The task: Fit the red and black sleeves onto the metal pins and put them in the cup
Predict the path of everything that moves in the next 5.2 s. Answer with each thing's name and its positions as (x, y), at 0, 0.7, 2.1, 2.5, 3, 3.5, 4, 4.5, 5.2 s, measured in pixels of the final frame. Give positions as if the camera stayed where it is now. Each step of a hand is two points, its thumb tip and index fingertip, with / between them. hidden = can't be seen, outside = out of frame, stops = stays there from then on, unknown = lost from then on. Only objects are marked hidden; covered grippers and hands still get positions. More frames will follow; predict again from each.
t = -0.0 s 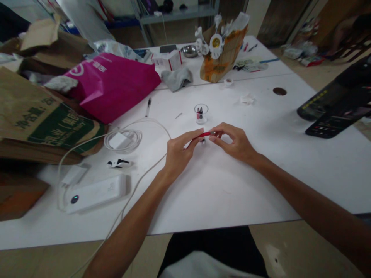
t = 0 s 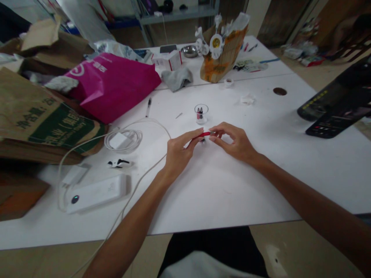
red sleeve: (205, 134) (205, 135) (206, 134) (206, 135) (186, 123) (192, 90) (202, 98) (201, 106) (201, 112)
metal pin: (213, 134) (213, 134) (215, 131) (215, 132) (190, 116) (194, 82) (202, 91) (201, 100) (200, 106)
left hand: (204, 138)/(206, 131) (203, 138)/(207, 132) (204, 139)/(206, 133) (205, 138)/(207, 134) (189, 126)/(186, 123) (188, 125)/(188, 124) (194, 129)/(195, 129) (195, 131)/(196, 130) (197, 133)/(198, 132)
right hand: (210, 139)/(210, 134) (212, 137)/(213, 139) (215, 134)/(214, 134) (214, 134)/(215, 134) (187, 116)/(192, 118) (192, 84)/(195, 82) (202, 92)/(202, 90) (195, 101)/(203, 95) (198, 105)/(198, 105)

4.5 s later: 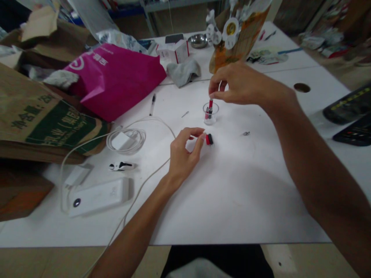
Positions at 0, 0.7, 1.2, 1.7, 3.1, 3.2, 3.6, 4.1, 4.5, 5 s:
red sleeve: (211, 105) (210, 112) (210, 113) (210, 113) (210, 114) (210, 114) (210, 114) hidden hidden hidden
metal pin: (212, 98) (210, 104) (210, 106) (210, 106) (210, 106) (210, 106) (210, 106) hidden hidden hidden
left hand: (204, 134)/(205, 133) (206, 137)/(208, 136) (207, 137)/(208, 137) (207, 137)/(209, 137) (207, 137)/(209, 137) (207, 137)/(209, 137) (207, 138)/(209, 137) (210, 142)/(206, 132) (213, 149)/(209, 133) (212, 148)/(208, 134)
right hand: (204, 99)/(214, 93) (208, 104)/(208, 104) (207, 105)/(207, 105) (206, 105)/(207, 105) (206, 106)/(208, 106) (206, 107)/(208, 106) (206, 107)/(208, 105) (222, 87)/(220, 90) (242, 136)/(246, 128) (243, 137)/(244, 136)

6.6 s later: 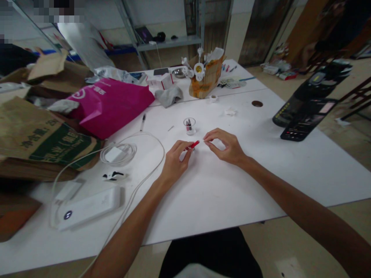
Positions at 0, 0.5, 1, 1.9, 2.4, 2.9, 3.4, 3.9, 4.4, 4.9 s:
metal pin: (205, 141) (198, 148) (202, 144) (202, 145) (203, 145) (203, 145) (203, 146) (202, 144) stops
right hand: (206, 143)/(206, 144) (200, 150)/(197, 149) (202, 146)/(200, 145) (202, 147)/(200, 146) (201, 148)/(200, 147) (200, 148)/(200, 147) (201, 146)/(205, 151) (202, 146)/(203, 144) stops

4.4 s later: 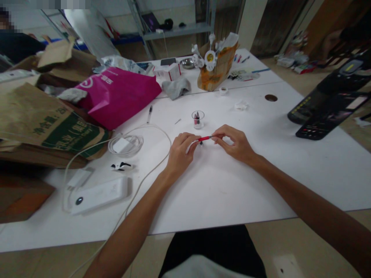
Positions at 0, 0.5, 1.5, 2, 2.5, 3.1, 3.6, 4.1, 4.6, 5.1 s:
red sleeve: (204, 139) (205, 138) (203, 136) (182, 123) (188, 125) (194, 110) (200, 108) (199, 115) stops
metal pin: (211, 137) (212, 136) (211, 133) (184, 115) (191, 117) (197, 103) (201, 103) (200, 110) (200, 113) (200, 113)
left hand: (199, 142)/(202, 139) (199, 142)/(203, 138) (200, 141)/(199, 139) (185, 130)/(184, 130) (189, 132)/(189, 132) (192, 132)/(192, 129) (193, 133)/(194, 132) stops
right hand: (212, 139)/(213, 139) (213, 139)/(212, 138) (209, 136)/(212, 135) (183, 119)/(188, 116) (192, 120)/(194, 118) (193, 108)/(202, 103) (195, 108)/(203, 103) (195, 114)/(200, 110) (196, 116)/(200, 112) (195, 117)/(200, 112)

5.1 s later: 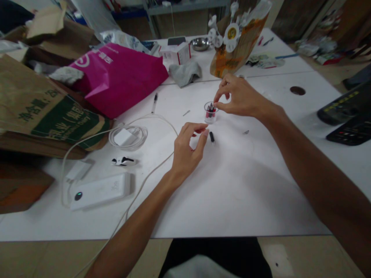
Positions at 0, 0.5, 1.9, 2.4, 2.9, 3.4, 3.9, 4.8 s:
black sleeve: (212, 137) (212, 137) (212, 137) (210, 136) (211, 136) (210, 134) (214, 135) (219, 136)
metal pin: (246, 132) (246, 132) hidden (243, 134) (237, 136) (236, 138) (235, 137) (233, 137)
left hand: (210, 131)/(210, 129) (208, 131)/(210, 129) (211, 144)/(216, 137) (212, 144)/(214, 138) (205, 143)/(210, 138) (203, 139)/(205, 137) (208, 136)/(209, 135) (212, 137)/(214, 136)
right hand: (208, 109)/(214, 103) (210, 106)/(214, 104) (242, 137)/(248, 130) (239, 135)/(240, 134) (235, 138)/(235, 138) (233, 139)/(233, 139) (232, 138)/(233, 139) (232, 138)/(230, 137)

